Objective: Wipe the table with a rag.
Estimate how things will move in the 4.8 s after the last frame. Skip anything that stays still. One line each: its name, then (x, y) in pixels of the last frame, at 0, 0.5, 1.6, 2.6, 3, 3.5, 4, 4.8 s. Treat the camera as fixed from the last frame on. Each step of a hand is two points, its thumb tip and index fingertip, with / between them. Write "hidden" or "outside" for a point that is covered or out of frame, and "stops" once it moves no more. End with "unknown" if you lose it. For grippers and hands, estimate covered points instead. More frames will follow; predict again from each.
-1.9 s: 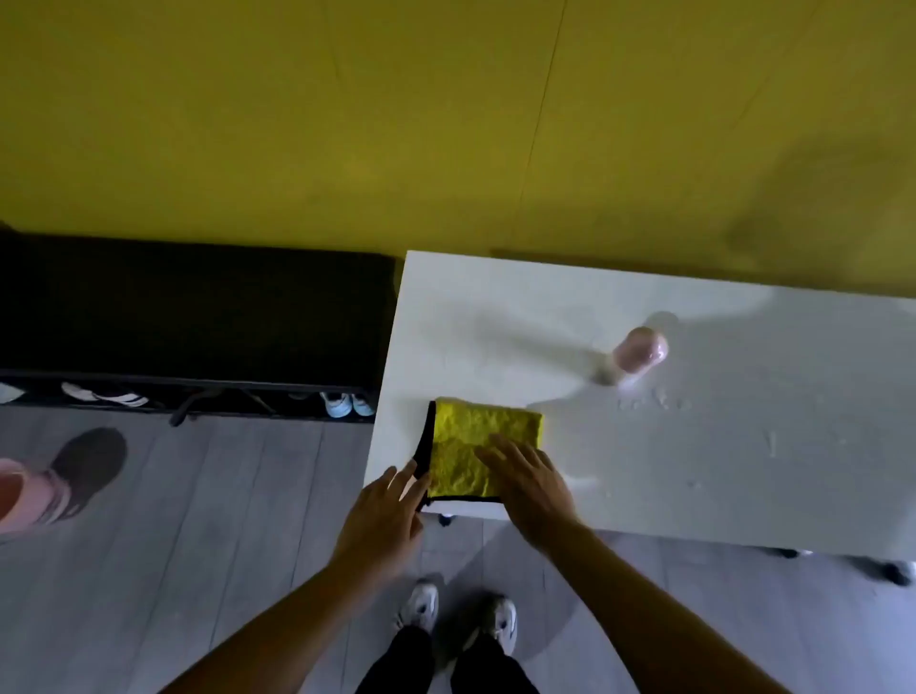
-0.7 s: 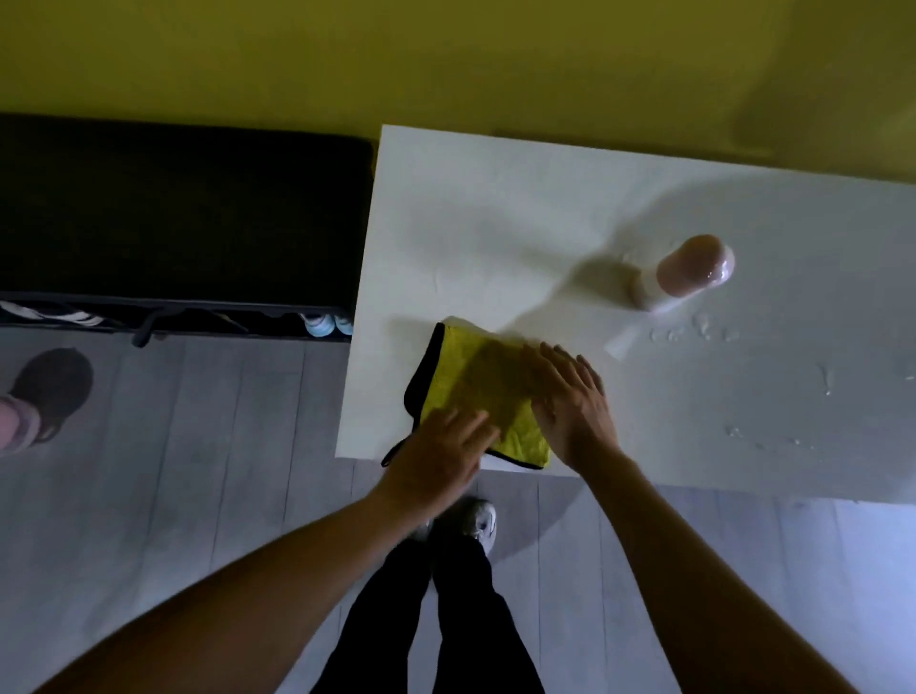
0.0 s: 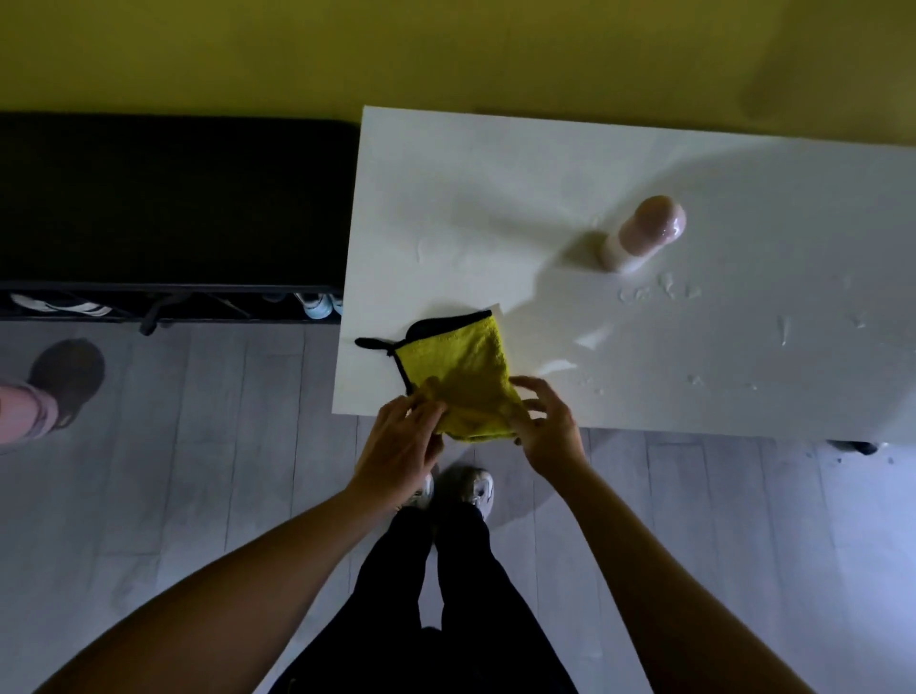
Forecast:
yellow rag with black trim: (459, 375) (453, 361) (483, 298) (505, 136) (378, 133) (556, 162) (473, 174) (489, 241)
left hand: (439, 444)/(440, 410) (407, 346)/(398, 323) (403, 281)/(408, 244) (408, 265)/(409, 222) (409, 264)/(407, 233) (407, 260)/(408, 219) (405, 262)/(411, 225) (389, 362)/(384, 316)
right hand: (505, 404)/(509, 382) (506, 340)/(515, 328) (485, 322)/(471, 282) (489, 143)/(503, 114) (362, 148)/(360, 113) (534, 172)/(560, 140) (460, 183)/(467, 150) (476, 257)/(479, 220)

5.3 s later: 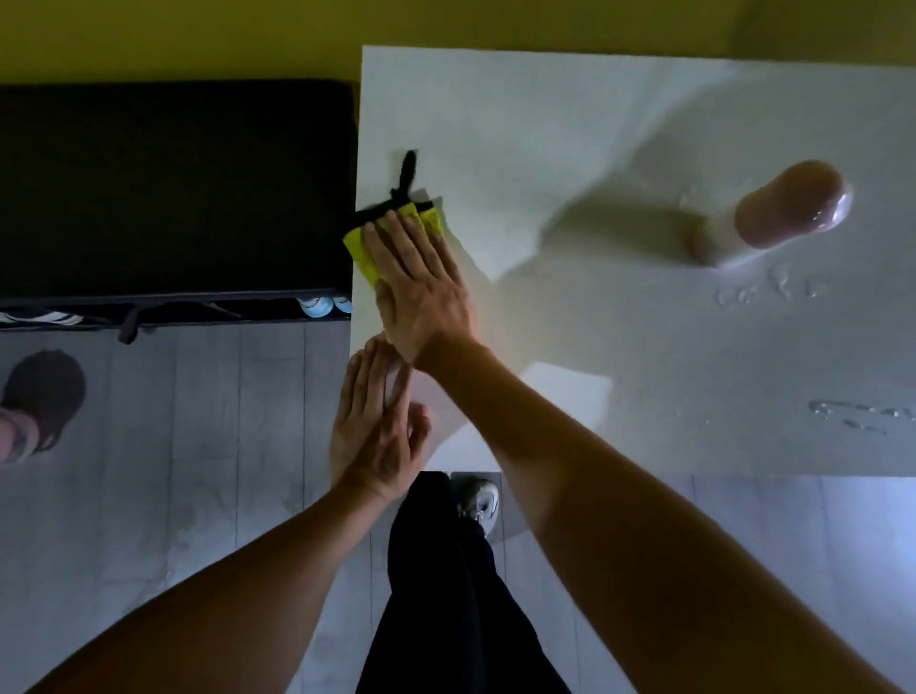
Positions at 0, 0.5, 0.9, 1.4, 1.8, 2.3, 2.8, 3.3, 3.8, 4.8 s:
yellow rag with black trim: (401, 253) (630, 288) (499, 377) (403, 289) (486, 389) (472, 401) (639, 365) (587, 238) (503, 207) (799, 361)
left hand: (417, 401)/(399, 345) (421, 396)/(403, 337) (373, 429)/(359, 384) (351, 492)/(356, 426) (350, 478)/(360, 435) (407, 430)/(409, 376) (413, 404)/(413, 367) (432, 349)/(426, 307) (469, 298)/(455, 246) (468, 285)/(458, 231)
right hand: (376, 283)/(373, 224) (607, 288)/(635, 245) (469, 398)/(494, 343) (376, 312)/(386, 258) (468, 418)/(478, 351) (449, 419)/(471, 359) (608, 362)/(658, 323) (563, 240)/(577, 194) (493, 231)/(490, 186) (781, 360)/(819, 324)

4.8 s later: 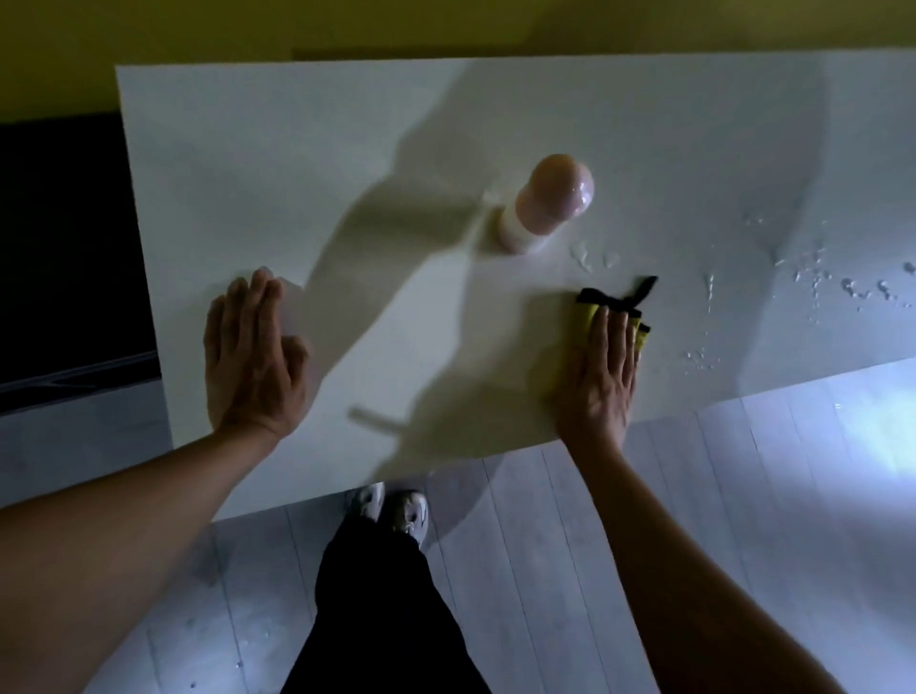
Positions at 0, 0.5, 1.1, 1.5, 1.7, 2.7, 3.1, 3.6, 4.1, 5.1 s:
yellow rag with black trim: (603, 346) (549, 339) (587, 325) (583, 325) (584, 324) (449, 266) (605, 148) (517, 104) (425, 181) (636, 262)
pink and white bottle: (544, 203) (544, 203) (544, 203) (547, 221) (505, 231) (343, 217) stops
left hand: (287, 336)/(265, 282) (294, 339)/(267, 282) (401, 343)/(352, 283) (579, 252)/(527, 196) (535, 253)/(487, 215) (426, 326)/(401, 278) (415, 318)/(398, 270) (414, 319)/(398, 271) (414, 319)/(400, 272) (402, 320)/(391, 273)
right hand: (588, 348)/(613, 310) (529, 347)/(552, 304) (568, 332)/(583, 288) (561, 337)/(580, 291) (562, 339)/(581, 291) (428, 287)/(423, 239) (577, 151)/(609, 108) (500, 117)/(506, 62) (409, 196)/(398, 146) (619, 265)/(639, 226)

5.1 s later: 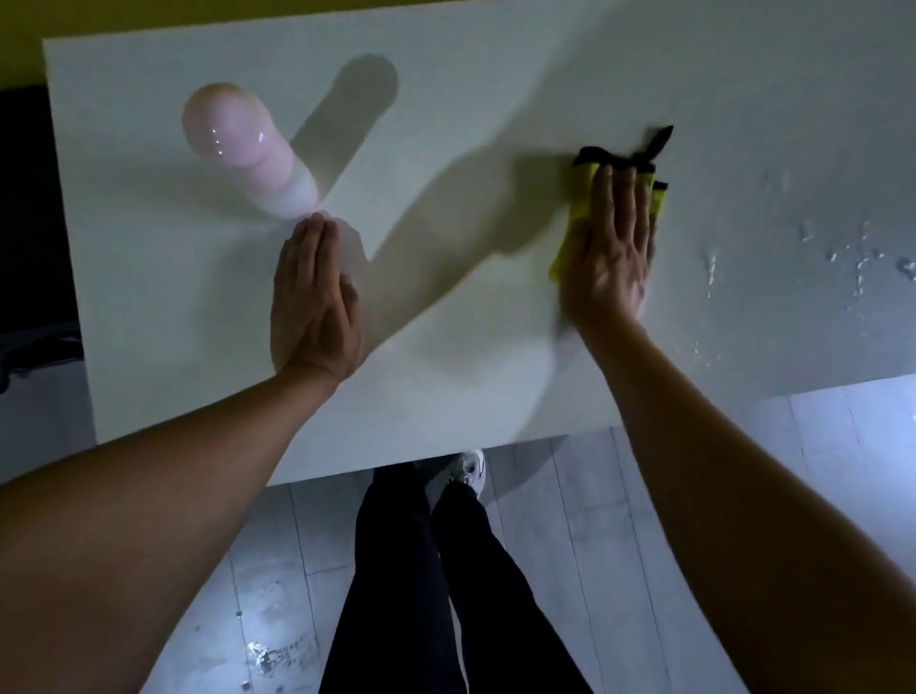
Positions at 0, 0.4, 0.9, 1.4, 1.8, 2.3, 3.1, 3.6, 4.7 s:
yellow rag with black trim: (611, 215) (420, 351) (507, 360) (583, 365) (510, 374) (778, 336) (804, 271) (664, 224) (591, 148)
left hand: (333, 273)/(321, 221) (332, 276)/(323, 220) (336, 275)/(324, 220) (396, 404)/(394, 346) (403, 403)/(389, 347) (545, 305)/(543, 242) (530, 299)/(523, 236) (529, 294)/(504, 233) (530, 292)/(504, 236)
right hand: (589, 217)/(617, 171) (403, 367)/(407, 312) (481, 369)/(502, 307) (561, 368)/(588, 320) (480, 394)/(493, 337) (747, 338)/(781, 293) (784, 268)/(828, 229) (634, 244)/(653, 183) (571, 164)/(569, 98)

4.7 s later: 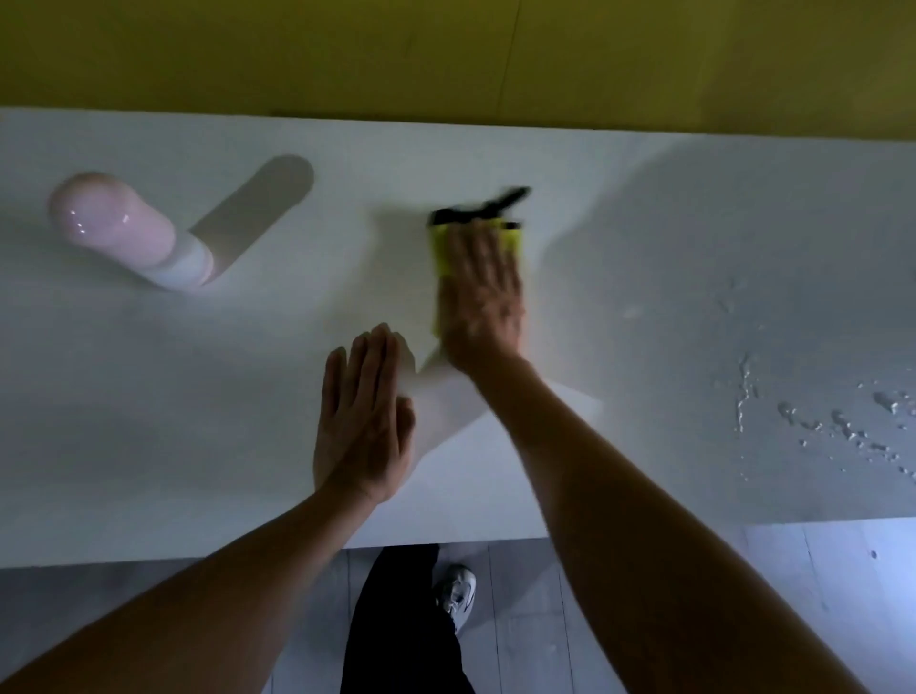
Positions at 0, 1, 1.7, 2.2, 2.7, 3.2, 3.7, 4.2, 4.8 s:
yellow rag with black trim: (477, 268) (444, 214) (404, 153) (506, 159) (682, 193) (516, 337) (686, 423) (731, 443) (811, 429)
left hand: (403, 395)/(386, 337) (407, 287)/(386, 234) (402, 282)/(381, 231) (401, 284)/(384, 229) (403, 285)/(385, 228) (401, 291)/(390, 235) (576, 409)/(574, 351) stops
right hand: (454, 280)/(459, 222) (430, 226)/(429, 181) (392, 170)/(385, 120) (483, 170)/(496, 120) (655, 192)/(685, 148) (493, 351)/(506, 302) (665, 432)/(678, 381) (701, 449)/(726, 399) (779, 429)/(821, 392)

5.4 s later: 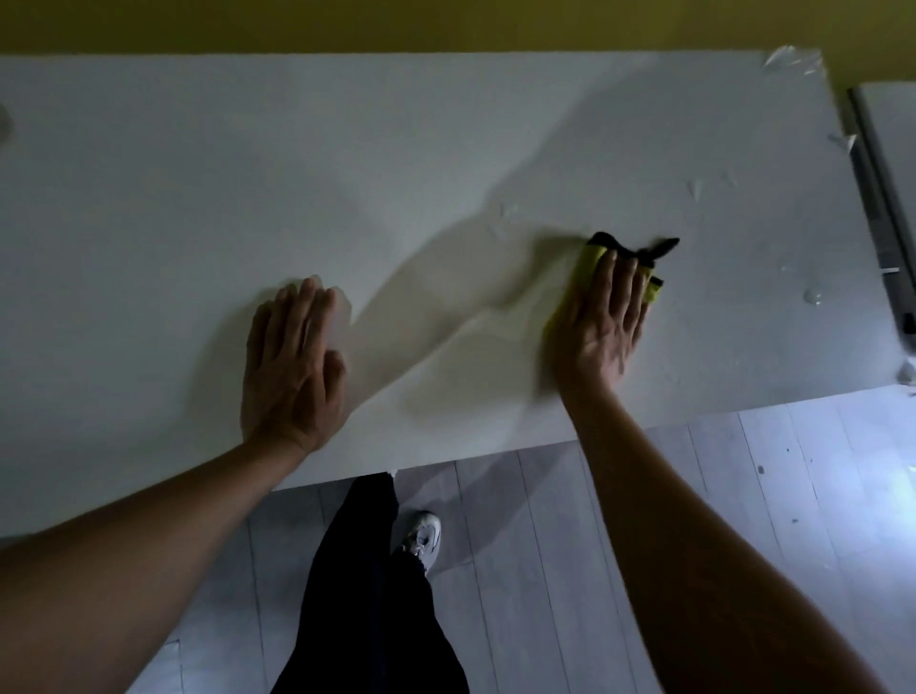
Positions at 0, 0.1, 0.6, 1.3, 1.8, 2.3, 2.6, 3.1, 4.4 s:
yellow rag with black trim: (611, 296) (562, 286) (520, 228) (519, 174) (379, 157) (339, 114) (481, 74) (328, 91) (451, 362)
left hand: (330, 347)/(320, 289) (328, 349)/(319, 289) (324, 320)/(294, 261) (318, 241)/(298, 181) (319, 236)/(299, 181) (323, 236)/(300, 183) (320, 234)/(299, 181) (323, 234)/(300, 181) (346, 251)/(328, 191)
right hand: (589, 289)/(627, 256) (531, 284)/(568, 246) (493, 236)/(513, 196) (491, 185)/(512, 143) (363, 173)/(361, 125) (326, 129)/(314, 69) (456, 93)/(471, 38) (311, 106)/(303, 55) (429, 379)/(436, 326)

